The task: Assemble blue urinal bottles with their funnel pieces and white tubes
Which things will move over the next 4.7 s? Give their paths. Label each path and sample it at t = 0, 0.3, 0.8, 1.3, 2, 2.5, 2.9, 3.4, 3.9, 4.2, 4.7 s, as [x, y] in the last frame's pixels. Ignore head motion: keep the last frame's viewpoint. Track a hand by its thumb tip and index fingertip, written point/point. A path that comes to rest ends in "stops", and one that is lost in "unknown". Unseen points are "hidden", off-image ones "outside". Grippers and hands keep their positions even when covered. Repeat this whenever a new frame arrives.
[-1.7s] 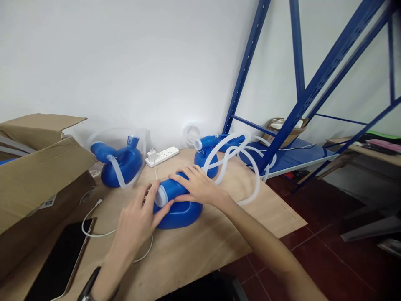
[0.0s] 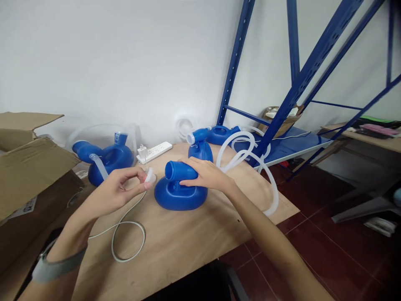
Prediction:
white corrugated tube: [249, 159] [249, 159] [249, 159] [241, 160] [236, 162] [236, 165] [235, 163] [238, 165] [234, 164] [233, 167] [231, 164]
translucent lid with tab: [141, 182] [149, 178] [149, 178] [149, 178] [149, 178] [149, 178] [149, 178] [149, 178] [149, 178] [149, 178] hidden
white plastic ring: [150, 176] [147, 186] [144, 198] [141, 207] [141, 207] [141, 207] [141, 207] [141, 207] [141, 207] [141, 207] hidden
left hand: [154, 181]/[144, 187] [150, 197]/[150, 200] [180, 171]/[172, 157] [173, 161]/[166, 154] [182, 161]/[175, 162] [184, 162]/[176, 162] [180, 163]/[172, 163] [180, 163]/[171, 163] [179, 163]/[172, 163] [176, 161]/[168, 164] [166, 158]/[163, 161]
right hand: [179, 184]/[175, 162] [180, 179]/[182, 155] [188, 174]/[183, 157] [200, 180]/[204, 174] [197, 175]/[202, 179] [212, 150]/[216, 168] [222, 165]/[224, 172] [211, 180]/[220, 192] [208, 176]/[221, 188] [213, 167]/[210, 169] [229, 167]/[225, 164]

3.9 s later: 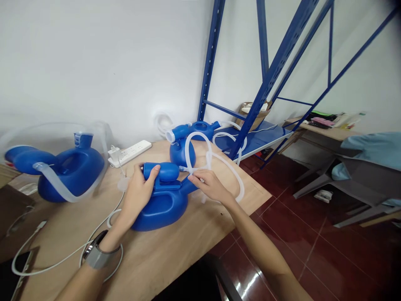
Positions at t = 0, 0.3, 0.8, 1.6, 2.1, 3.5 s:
blue funnel piece with handle: [163, 172] [160, 173] [153, 170] [148, 165] [145, 164] [140, 157]
white corrugated tube: [214, 161] [213, 164] [211, 160] [218, 159] [213, 169] [203, 137]
left hand: [157, 164]/[149, 165] [152, 163]/[145, 166] [141, 160]/[139, 163] [124, 152]/[137, 158] [123, 153]/[130, 163] [127, 152]/[126, 153]
right hand: [189, 175]/[203, 186] [193, 165]/[191, 167] [210, 163]/[206, 160] [169, 161]/[165, 166] [168, 157]/[167, 171] [179, 138]/[179, 141]

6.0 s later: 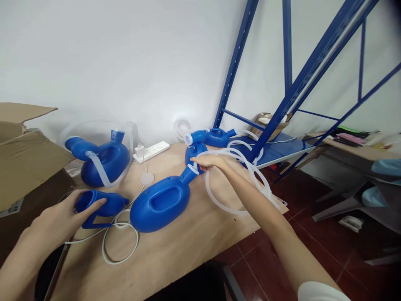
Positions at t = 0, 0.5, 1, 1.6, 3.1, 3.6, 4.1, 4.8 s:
blue urinal bottle: [161, 203] [161, 203] [161, 203] [162, 204] [164, 235] [166, 216] [170, 195] [159, 192]
blue funnel piece with handle: hidden hidden [103, 202] [103, 202] [103, 202] [103, 202] [103, 202] [91, 209]
white corrugated tube: [241, 180] [239, 176] [238, 181] [225, 181] [240, 196] stops
right hand: [188, 158]/[199, 168] [178, 149]/[190, 157] [238, 166]/[234, 168] [238, 182]/[231, 177] [175, 188]/[182, 172] [185, 180]/[197, 169] [202, 195]/[208, 189] [191, 205]/[198, 183]

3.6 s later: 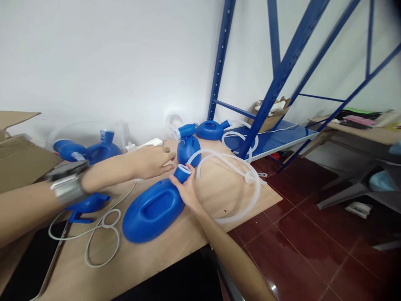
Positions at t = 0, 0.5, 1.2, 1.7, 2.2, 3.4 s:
blue urinal bottle: [154, 210] [158, 190] [146, 188] [146, 188] [146, 188] [159, 154]
blue funnel piece with handle: [89, 204] [89, 204] [76, 207] [82, 219] [88, 232] [65, 209]
left hand: [172, 165]/[169, 165] [84, 218]/[87, 203] [86, 212]/[77, 193] unknown
right hand: [171, 175]/[186, 163] [187, 189]/[196, 182] [176, 198]/[184, 176] [246, 177]/[251, 170] [159, 192]/[159, 165] [170, 161]/[174, 145]

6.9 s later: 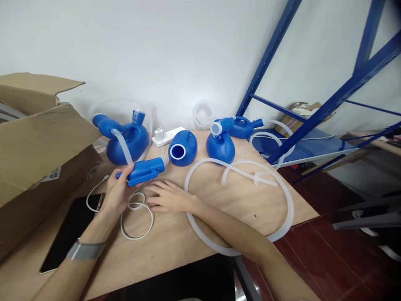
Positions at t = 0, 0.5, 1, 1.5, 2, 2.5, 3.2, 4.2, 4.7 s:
blue funnel piece with handle: [143, 171] [146, 174] [152, 177] [159, 180] [159, 181] [164, 177] [173, 185] [188, 234] [173, 244]
white plastic ring: [137, 201] [164, 183] [175, 166] [177, 169] [176, 167] [181, 164] hidden [159, 208] [148, 217]
left hand: [134, 164]/[127, 173] [137, 166]/[135, 171] unknown
right hand: [148, 210]/[145, 201] [160, 186]/[164, 186] [173, 166]/[172, 160] [178, 163]/[167, 161] [171, 166]/[166, 164] [175, 162]/[172, 161] [171, 162]/[167, 168] [150, 212]/[147, 217] [140, 232]/[131, 193]

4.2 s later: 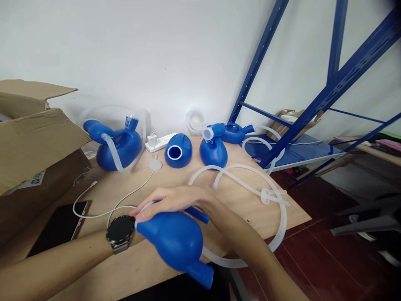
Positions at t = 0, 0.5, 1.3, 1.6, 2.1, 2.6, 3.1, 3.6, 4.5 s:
blue funnel piece with handle: [174, 239] [159, 251] [190, 203] [172, 183] [179, 184] [172, 195] [168, 198] [177, 204] [175, 199]
translucent lid with tab: [155, 165] [155, 165] [155, 165] [154, 163] [152, 165] [167, 186] [158, 189] [164, 199] [165, 190]
white plastic ring: [144, 212] [133, 223] [206, 182] [191, 171] [186, 166] hidden hidden hidden hidden
right hand: [134, 217]/[131, 222] [123, 238]/[117, 197] [199, 184]/[196, 176] [185, 167]/[182, 166] [179, 172]/[181, 162] [163, 204]/[173, 154] [161, 206]/[166, 176] [169, 215]/[179, 178] [164, 209]/[186, 154]

